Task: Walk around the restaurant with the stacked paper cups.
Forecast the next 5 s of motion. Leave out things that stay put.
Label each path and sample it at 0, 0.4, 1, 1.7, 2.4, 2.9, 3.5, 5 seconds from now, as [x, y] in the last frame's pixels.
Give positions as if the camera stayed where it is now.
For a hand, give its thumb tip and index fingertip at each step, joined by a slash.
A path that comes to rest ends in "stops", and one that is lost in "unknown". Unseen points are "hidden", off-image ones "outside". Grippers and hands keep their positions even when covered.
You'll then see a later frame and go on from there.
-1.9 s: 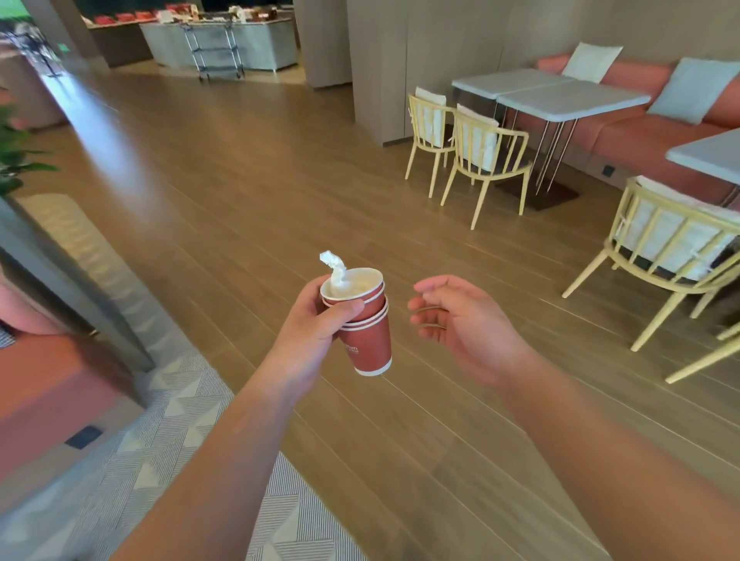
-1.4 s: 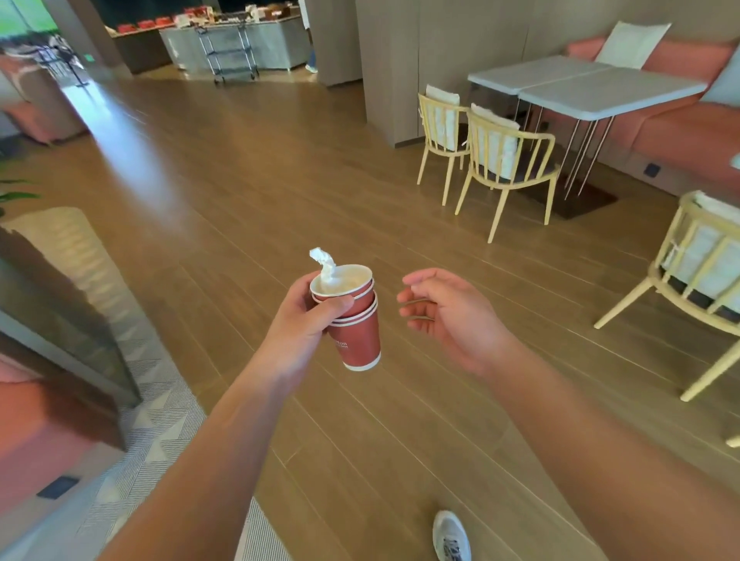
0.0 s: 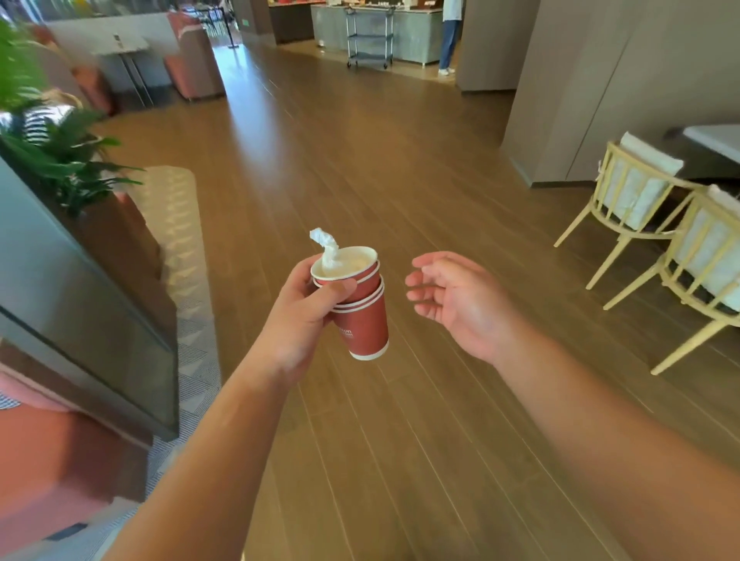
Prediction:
stack of red paper cups: [356, 303] [336, 233] [359, 152] [300, 132] [277, 102] [303, 79] [300, 73] [303, 56]
left hand: [354, 285]/[347, 261] [336, 215]/[325, 205] [359, 134]/[348, 136] [297, 119]/[293, 121] [274, 91]/[272, 94] [302, 69]/[298, 73] [298, 67]/[294, 67] [303, 50]/[299, 54]
right hand: [425, 277]/[412, 265] [382, 207]/[372, 200] [389, 135]/[384, 128] [324, 116]/[319, 112] [299, 96]/[295, 93] [320, 78]/[317, 75] [317, 70]/[314, 70] [315, 51]/[313, 51]

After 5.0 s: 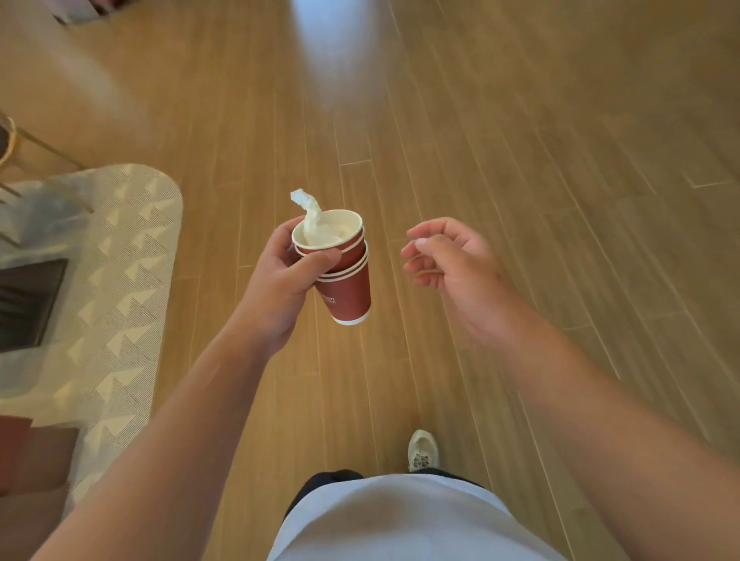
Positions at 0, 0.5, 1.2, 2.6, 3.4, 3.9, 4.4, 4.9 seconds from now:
stack of red paper cups: [338, 268] [306, 165] [247, 43] outside outside outside outside outside
left hand: [337, 257]/[328, 223] [300, 148]/[296, 139] [241, 25]/[242, 26] outside outside outside outside outside
right hand: [419, 244]/[407, 239] [377, 138]/[369, 137] [292, 18]/[286, 16] outside outside outside outside outside

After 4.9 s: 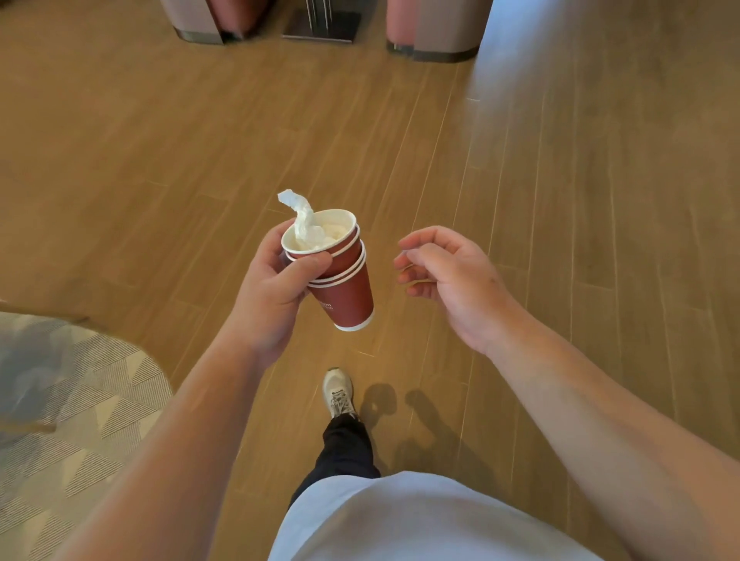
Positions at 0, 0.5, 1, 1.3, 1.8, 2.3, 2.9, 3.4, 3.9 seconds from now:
stack of red paper cups: [335, 271] [255, 127] [274, 68] [322, 16] outside outside outside outside outside
left hand: [328, 261]/[322, 228] [238, 106]/[251, 98] [263, 48]/[270, 44] outside outside outside outside outside outside
right hand: [410, 254]/[398, 249] [297, 112]/[290, 110] [320, 61]/[312, 58] [360, 13]/[353, 9] outside outside outside outside outside

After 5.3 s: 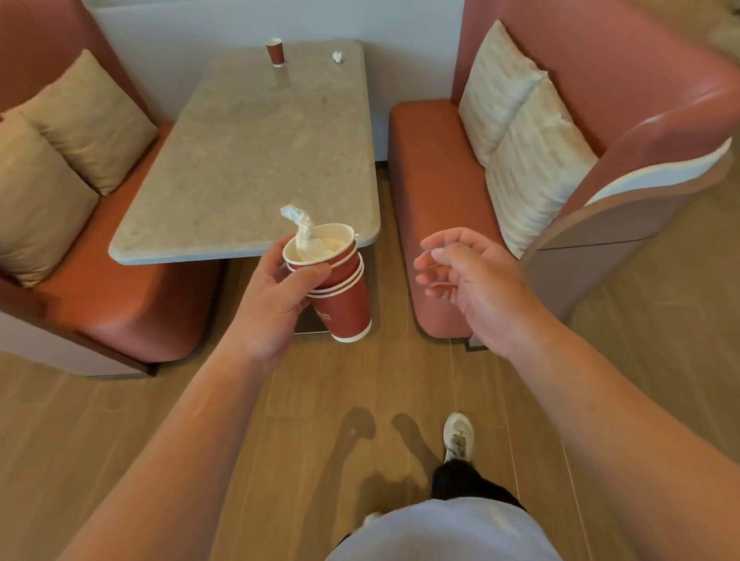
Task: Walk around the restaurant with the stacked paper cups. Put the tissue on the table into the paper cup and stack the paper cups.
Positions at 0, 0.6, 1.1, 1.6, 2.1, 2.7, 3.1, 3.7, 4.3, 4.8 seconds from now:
stack of red paper cups: [334, 283] [383, 143] [342, 98] [287, 67] [271, 70] [284, 68] [288, 61] [290, 51] [293, 53] [285, 45]
left hand: [326, 269]/[320, 238] [385, 124]/[361, 119] [339, 78]/[321, 82] [282, 52]/[273, 54] [268, 53]/[258, 59] [282, 56]/[271, 59] [286, 51]/[274, 53] [287, 38]/[274, 46] [291, 44]/[279, 46] [285, 34]/[272, 43]
right hand: [434, 253]/[421, 248] [457, 122]/[448, 119] [407, 85]/[396, 88] [331, 39]/[324, 40] [310, 43]/[304, 43] [303, 55]/[297, 55] [305, 43]/[299, 42] [308, 40]/[302, 41] [313, 30]/[307, 31] [298, 29]/[292, 31]

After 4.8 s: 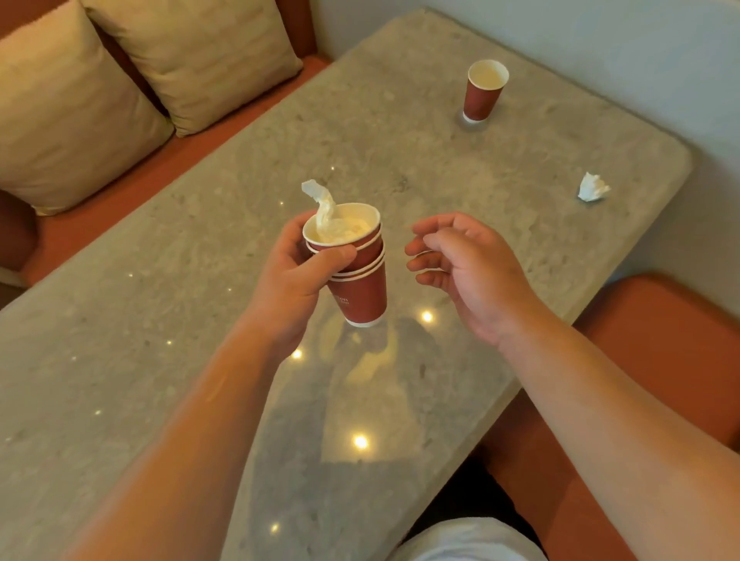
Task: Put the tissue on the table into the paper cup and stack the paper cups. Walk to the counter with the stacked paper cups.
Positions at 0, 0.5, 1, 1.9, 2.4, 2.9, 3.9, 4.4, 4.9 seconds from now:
stack of red paper cups: [351, 265] [487, 186] [534, 176] [546, 160] [515, 146] [494, 47] [492, 70] [442, 95] [303, 138]
crumpled white tissue: [592, 187] [592, 187] [590, 189] [594, 116] [515, 131] [481, 31] [482, 68] [426, 88] [285, 126]
single red paper cup: [483, 91] [483, 91] [483, 91] [483, 91] [483, 91] [483, 91] [483, 114] [438, 149] [327, 193]
left hand: [356, 257]/[342, 221] [498, 173]/[477, 154] [546, 164]/[528, 149] [559, 156]/[542, 133] [535, 140]/[517, 114] [500, 38]/[479, 21] [499, 74]/[479, 57] [447, 92]/[429, 79] [305, 138]/[281, 118]
right hand: [428, 240]/[411, 232] [547, 173]/[537, 166] [591, 178]/[589, 167] [604, 102]/[610, 87] [525, 117]/[523, 113] [539, 64]/[541, 53] [553, 92]/[544, 89] [525, 68]/[516, 64] [385, 103]/[370, 104]

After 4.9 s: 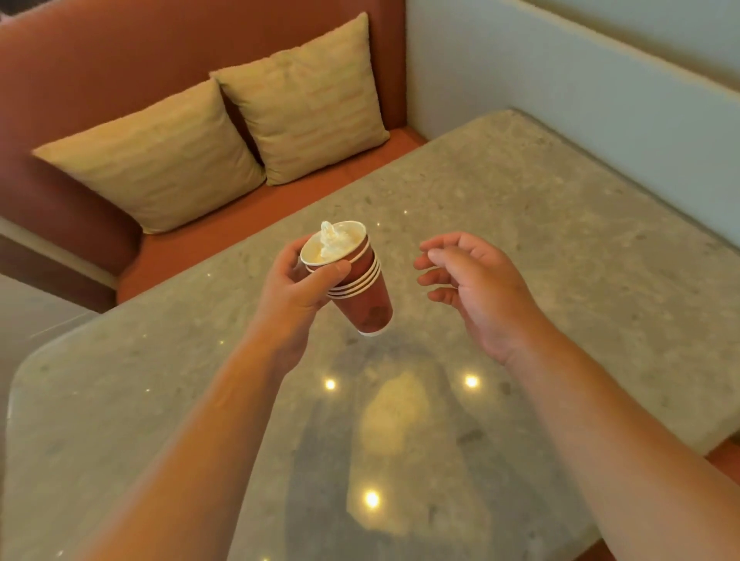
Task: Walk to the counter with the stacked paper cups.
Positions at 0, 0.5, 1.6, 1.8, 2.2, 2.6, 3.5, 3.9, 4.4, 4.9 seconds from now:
stack of red paper cups: [347, 265] [8, 431] outside outside outside hidden hidden hidden hidden hidden
crumpled white tissue: [336, 243] outside outside outside outside hidden hidden hidden hidden hidden
single red paper cup: [365, 305] [17, 491] outside outside outside hidden hidden hidden hidden hidden
left hand: [347, 271]/[332, 239] outside/[0, 393] outside outside outside unknown
right hand: [433, 254]/[418, 250] [92, 404]/[82, 398] outside outside outside unknown

